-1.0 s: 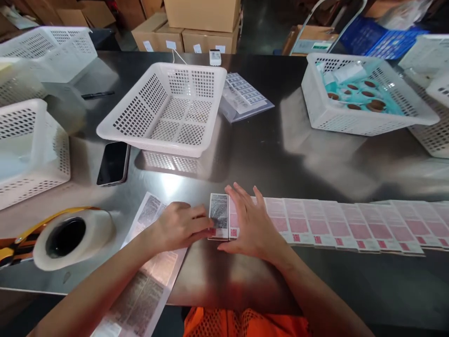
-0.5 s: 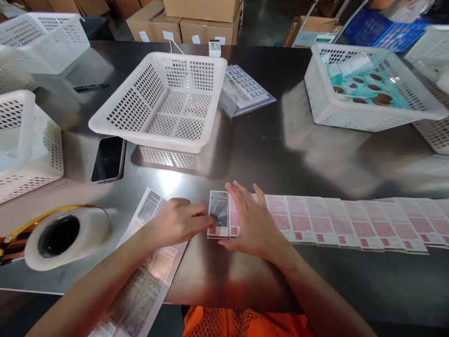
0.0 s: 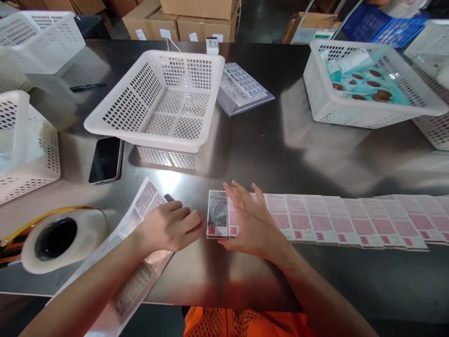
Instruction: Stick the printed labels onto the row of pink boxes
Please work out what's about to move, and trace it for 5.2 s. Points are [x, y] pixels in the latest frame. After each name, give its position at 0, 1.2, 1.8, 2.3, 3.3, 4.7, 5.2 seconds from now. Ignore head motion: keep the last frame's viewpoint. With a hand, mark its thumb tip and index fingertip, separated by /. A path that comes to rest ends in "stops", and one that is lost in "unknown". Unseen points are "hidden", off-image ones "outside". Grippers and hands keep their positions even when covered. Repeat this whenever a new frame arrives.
sheet of printed labels: [126, 262] [138, 258] [144, 267] [139, 263] [151, 272] [157, 266] [157, 266]
left hand: [200, 219]/[195, 226] [207, 226]/[203, 230] [207, 220]/[206, 223] [208, 225]/[213, 220] [200, 216]/[205, 221] [208, 205]/[205, 212] [207, 207]/[208, 214]
right hand: [219, 237]/[224, 185] [214, 245]/[220, 191] [214, 238]/[220, 193] [212, 238]/[220, 193] [215, 238]/[220, 194] stops

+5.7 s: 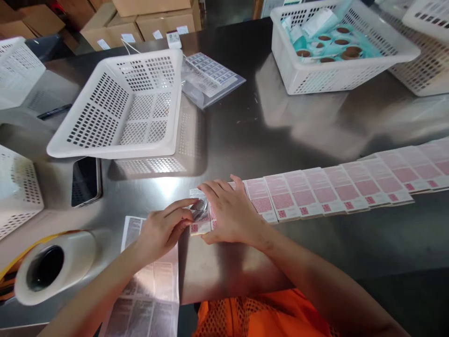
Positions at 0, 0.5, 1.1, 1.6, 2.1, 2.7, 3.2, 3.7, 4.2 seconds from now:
left hand: [186, 217]/[190, 222] [185, 214]/[189, 219] [183, 212]/[187, 215] [193, 222]/[190, 200] [206, 234]/[205, 193] [207, 234]/[206, 193] [207, 235]/[193, 182] stops
right hand: [202, 233]/[200, 191] [198, 238]/[198, 188] [201, 214]/[205, 220] [198, 217]/[197, 208] [205, 210]/[204, 220] [206, 212]/[199, 216] [204, 211]/[189, 202] [195, 222]/[189, 198] [202, 243]/[186, 191]

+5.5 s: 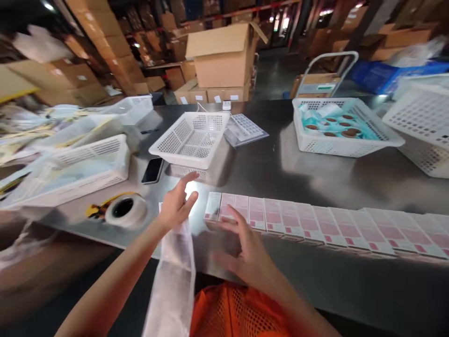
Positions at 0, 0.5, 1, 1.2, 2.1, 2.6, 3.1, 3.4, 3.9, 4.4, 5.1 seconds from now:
sheet of printed labels: [174, 273] [203, 259] [200, 252] [195, 256] [173, 263] [162, 266] stops
silver printed label: hidden hidden hidden hidden [183, 264] [234, 201] [229, 203] stops
left hand: [203, 194]/[200, 174] [193, 224]/[192, 203] [198, 221]/[203, 222] [191, 211]/[198, 211] unknown
right hand: [211, 256]/[224, 207] [238, 240]/[251, 214] [216, 216]/[219, 202] [209, 208]/[209, 206] [199, 249]/[197, 257] [238, 201]/[245, 193] [234, 198]/[237, 195] [233, 192]/[235, 198] stops

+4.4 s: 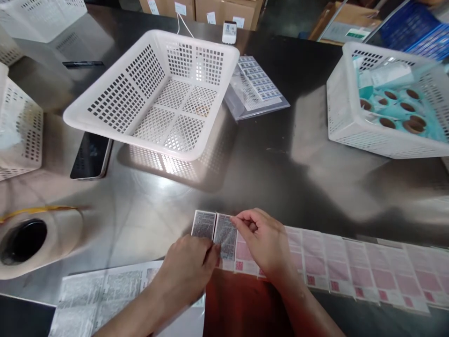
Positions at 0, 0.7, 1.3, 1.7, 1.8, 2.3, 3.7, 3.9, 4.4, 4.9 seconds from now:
left hand: [214, 243]/[212, 267] [214, 244]/[212, 266] [217, 244]/[213, 269] [218, 245]/[214, 268] [219, 246]/[214, 270] [218, 246]/[213, 271] [216, 259]/[228, 222] [215, 260]/[227, 223] [216, 259]/[227, 223] [218, 263]/[228, 222]
right hand: [234, 216]/[237, 225] [234, 217]/[237, 225] [244, 225]/[227, 214] [238, 245]/[224, 244] [238, 248]/[225, 247] [246, 239]/[228, 234] [230, 254]/[228, 264] [229, 256]/[225, 262] [236, 256]/[226, 254] [231, 262]/[225, 261]

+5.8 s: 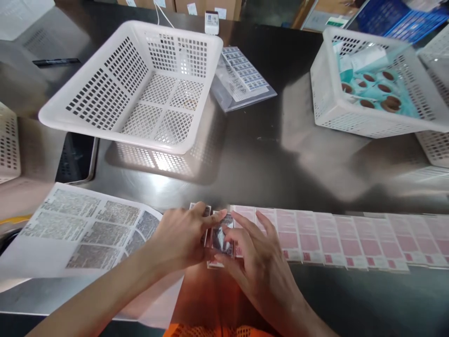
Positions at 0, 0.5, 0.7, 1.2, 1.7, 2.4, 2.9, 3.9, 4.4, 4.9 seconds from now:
sheet of printed labels: [98, 242] [98, 242] [98, 242] [98, 242] [98, 242] [98, 242] [135, 307] [196, 322] [198, 323] [201, 319]
small pink box: [200, 220] [200, 220] [201, 220] [201, 220] [200, 223] [201, 226] [195, 230] stops
left hand: [215, 249]/[224, 213] [217, 248]/[223, 213] [218, 252]/[223, 214] [215, 245]/[222, 212] [217, 255]/[215, 217] [215, 278]/[216, 215] [163, 226]/[178, 203] outside/[224, 319] outside/[211, 327] outside/[209, 313]
right hand: [222, 248]/[226, 245] [224, 258]/[233, 223] [226, 285]/[232, 222] [235, 274]/[227, 221] [240, 295]/[212, 237] outside/[206, 262] outside/[221, 281] outside/[238, 319] outside outside

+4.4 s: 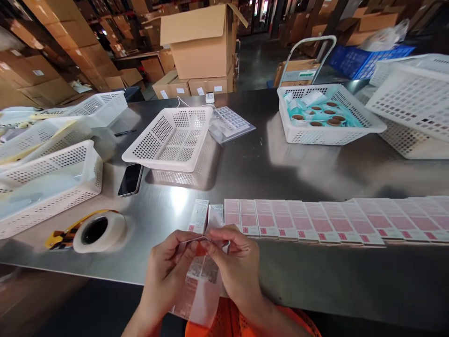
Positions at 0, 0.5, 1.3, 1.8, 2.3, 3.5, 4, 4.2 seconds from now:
sheet of printed labels: [199, 273] [201, 272] [200, 270] [195, 270] [152, 276] [169, 265] stops
silver printed label: hidden hidden hidden hidden [221, 295] [235, 211] stops
left hand: [197, 242]/[201, 242] [199, 241]/[200, 240] [197, 238]/[200, 237] [189, 232]/[194, 231] [135, 204]/[131, 214] [231, 222]/[225, 235] [232, 219]/[224, 237] [229, 218]/[223, 234]
right hand: [204, 241]/[208, 233] [206, 239]/[212, 239] [205, 233]/[208, 233] [205, 235]/[199, 241] [237, 311]/[234, 312] [238, 200]/[243, 200] [238, 200]/[240, 203] [239, 200]/[240, 205]

